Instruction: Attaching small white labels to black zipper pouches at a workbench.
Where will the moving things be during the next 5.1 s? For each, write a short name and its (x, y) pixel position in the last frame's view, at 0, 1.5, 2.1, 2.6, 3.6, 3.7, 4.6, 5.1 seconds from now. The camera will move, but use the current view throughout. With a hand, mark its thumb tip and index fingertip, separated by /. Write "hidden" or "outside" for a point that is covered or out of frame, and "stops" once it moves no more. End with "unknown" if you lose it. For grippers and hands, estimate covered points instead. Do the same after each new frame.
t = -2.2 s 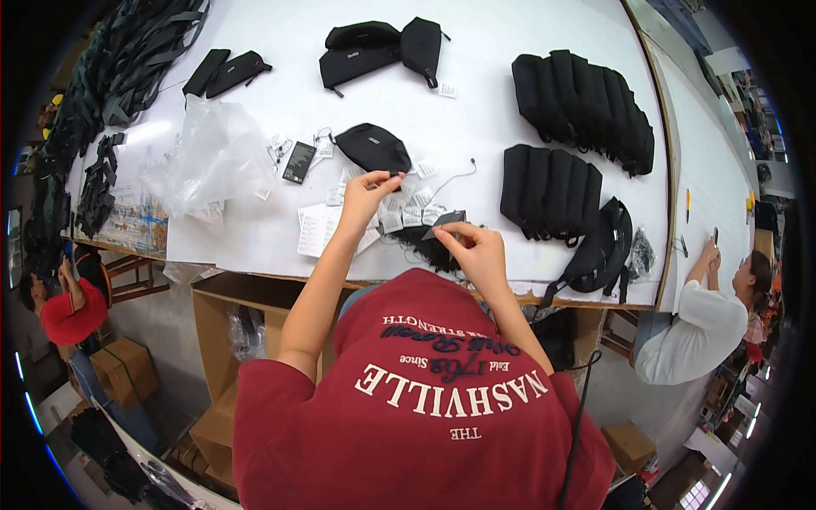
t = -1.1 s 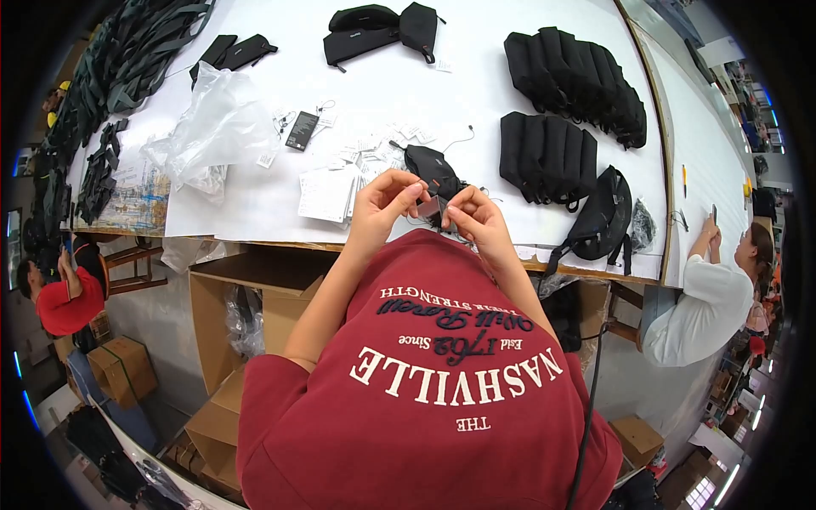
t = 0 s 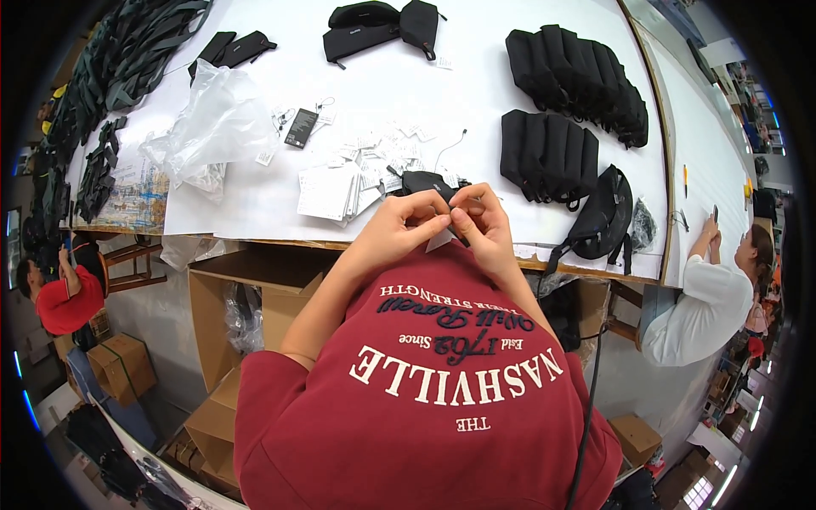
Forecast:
black zipper pouch: (427, 187) (419, 176) (428, 185) (396, 172) (431, 225) (433, 223) (438, 219) (432, 206)
black and white hang tag: (440, 238) (428, 231) (447, 229) (460, 228) (563, 127) (559, 118) hidden hidden
left hand: (447, 222)/(442, 222) (404, 206)/(408, 191) (403, 224)/(411, 219) (393, 217)/(381, 204) (408, 208)/(408, 200) (410, 207)/(407, 200) (425, 226)/(434, 217) (383, 139)/(380, 128)
right hand: (455, 212)/(457, 204) (448, 190)/(454, 187) (470, 161)/(472, 159) (455, 234)/(450, 233) (579, 130)/(561, 136) (564, 119)/(551, 131) (449, 215)/(453, 211) (457, 224)/(469, 217)

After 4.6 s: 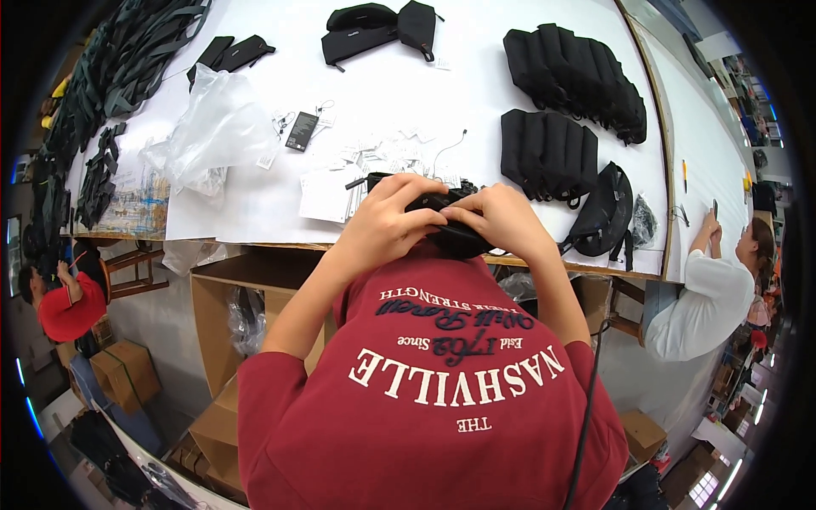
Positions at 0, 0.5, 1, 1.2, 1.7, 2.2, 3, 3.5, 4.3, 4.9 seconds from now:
black zipper pouch: (440, 219) (433, 206) (447, 167) (453, 172) (410, 155) (423, 168) (443, 201) (440, 196) (402, 134) (416, 153)
small white label: hidden hidden (393, 113) (440, 146) hidden hidden hidden hidden hidden hidden
left hand: (427, 227)/(435, 218) (382, 141)/(379, 130) (392, 127)/(393, 109) (439, 155)/(444, 142) (407, 158)/(411, 141) (417, 162)/(423, 147) (444, 179)/(455, 169) (460, 109)/(466, 121) (386, 35)/(399, 46) (401, 49)/(417, 65)
right hand: (451, 215)/(454, 211) (458, 223)/(470, 216) (471, 193)/(480, 188) (465, 191)/(471, 185) (453, 188)/(457, 178) (477, 175)/(478, 158) (485, 149)/(492, 144) (478, 146)/(478, 141) (434, 215)/(431, 209) (444, 174)/(445, 172)

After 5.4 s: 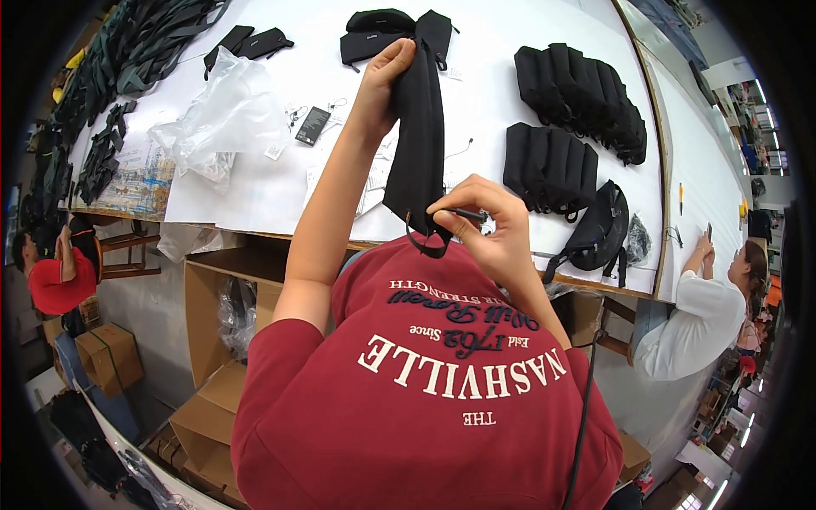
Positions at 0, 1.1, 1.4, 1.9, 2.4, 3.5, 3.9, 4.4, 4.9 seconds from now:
black zipper pouch: (417, 140) (440, 221) (448, 249) (442, 285) (447, 292) (596, 189) (603, 185) stops
black and white hang tag: (332, 191) (332, 191) (332, 191) (332, 191) (332, 191) (332, 191) (338, 189) (348, 177) (408, 183)
left hand: (407, 43)/(421, 59) (402, 205)/(402, 176) (390, 236)/(400, 225) (383, 265)/(404, 244) (388, 269)/(380, 269) (321, 203)/(300, 189) (321, 196)/(309, 192) (329, 184)/(322, 178) (415, 206)/(400, 173)
right hand: (441, 214)/(441, 207) (485, 228)/(495, 204) (507, 258)/(515, 248) (522, 298)/(520, 273) (519, 290)/(527, 293) (600, 200)/(601, 202) (534, 199)/(539, 197) (515, 195)/(517, 197) (493, 185)/(497, 164)

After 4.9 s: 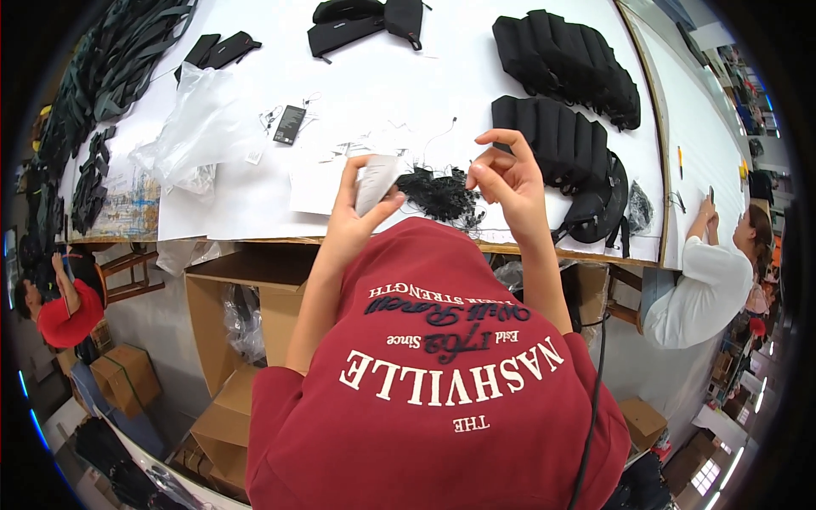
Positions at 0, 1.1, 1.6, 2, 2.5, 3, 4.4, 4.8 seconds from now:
black zipper pouch: (403, 18) (403, 18) (403, 18) (413, 27) (438, 144) (427, 167) (431, 201) (431, 201)
black and white hang tag: (376, 182) (385, 189) (420, 85) (435, 108) hidden hidden hidden (437, 228)
black tag string: (473, 166) (410, 187) (447, 139) (458, 154) hidden hidden (458, 196) (456, 194)
left hand: (397, 198)/(378, 164) (405, 187)/(406, 190) (426, 76)/(425, 76) (432, 64)/(423, 65) (428, 169)/(435, 163) (421, 193)/(422, 187) (448, 199)/(448, 198) (448, 201)/(445, 200)
right hand: (477, 167)/(479, 144) (416, 194)/(418, 189) (442, 140)/(445, 146) (456, 152)/(460, 158) (445, 180)/(446, 177) (438, 200)/(440, 193) (467, 195)/(465, 187) (462, 199)/(466, 189)

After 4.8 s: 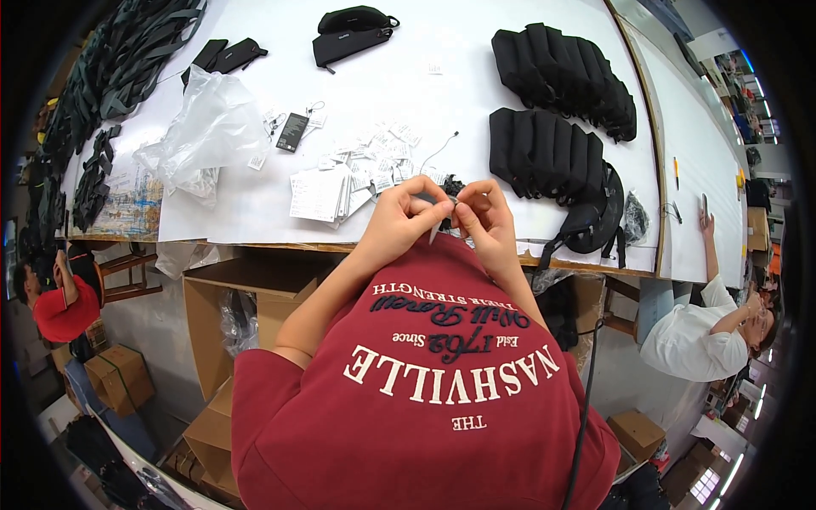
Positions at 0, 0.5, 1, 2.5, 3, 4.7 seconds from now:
black zipper pouch: (430, 207) (430, 206) (421, 216) (435, 207) (429, 207) (413, 216)
black and white hang tag: (435, 229) (445, 228) (458, 226) (513, 185) (500, 167) (495, 136)
black tag string: (454, 201) (463, 216) (476, 218) (528, 204) (516, 205) hidden
left hand: (446, 208)/(443, 207) (455, 218)/(452, 200) (421, 224)/(450, 201) (412, 211)/(408, 205) (415, 210)/(406, 205) (403, 213)/(406, 205)
right hand: (460, 206)/(464, 197) (468, 217)/(474, 206) (502, 211)/(506, 201) (561, 203)/(565, 194) (548, 206)/(550, 196) (503, 120)/(481, 131)

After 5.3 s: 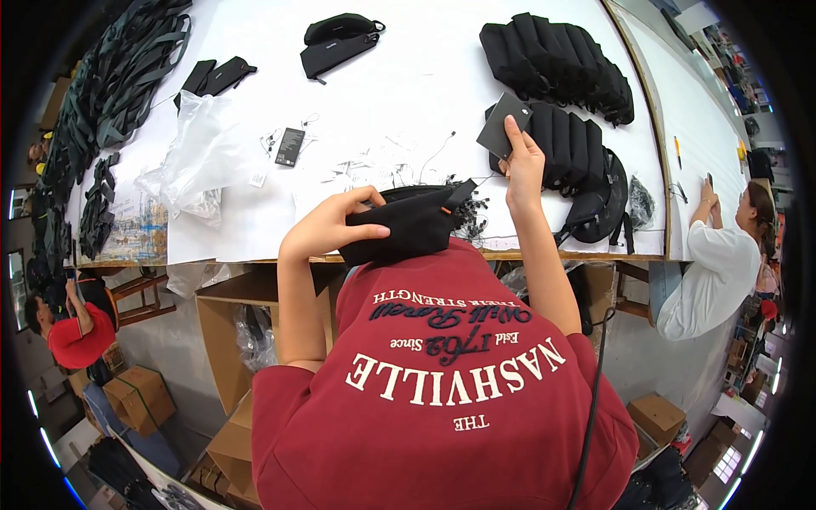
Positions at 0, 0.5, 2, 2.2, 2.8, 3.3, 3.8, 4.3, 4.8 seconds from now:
black zipper pouch: (402, 223) (437, 215) (407, 154) (388, 152) (423, 173) (429, 192) (422, 202) (368, 146) (358, 146)
left hand: (387, 229)/(379, 215) (419, 223)/(421, 209) (392, 162)/(393, 149) (394, 164)/(400, 153) (427, 191)/(424, 170) (428, 186)/(432, 168) (412, 132)/(436, 126) (337, 69)/(357, 76) (326, 68)/(346, 70)
right hand: (509, 120)/(503, 138) (438, 207)/(459, 201) (434, 197)/(447, 186) (429, 191)/(437, 178) (477, 154)/(456, 146) (475, 135)/(482, 135) (445, 122)/(448, 123) (396, 195)/(402, 193) (392, 213)/(395, 210)

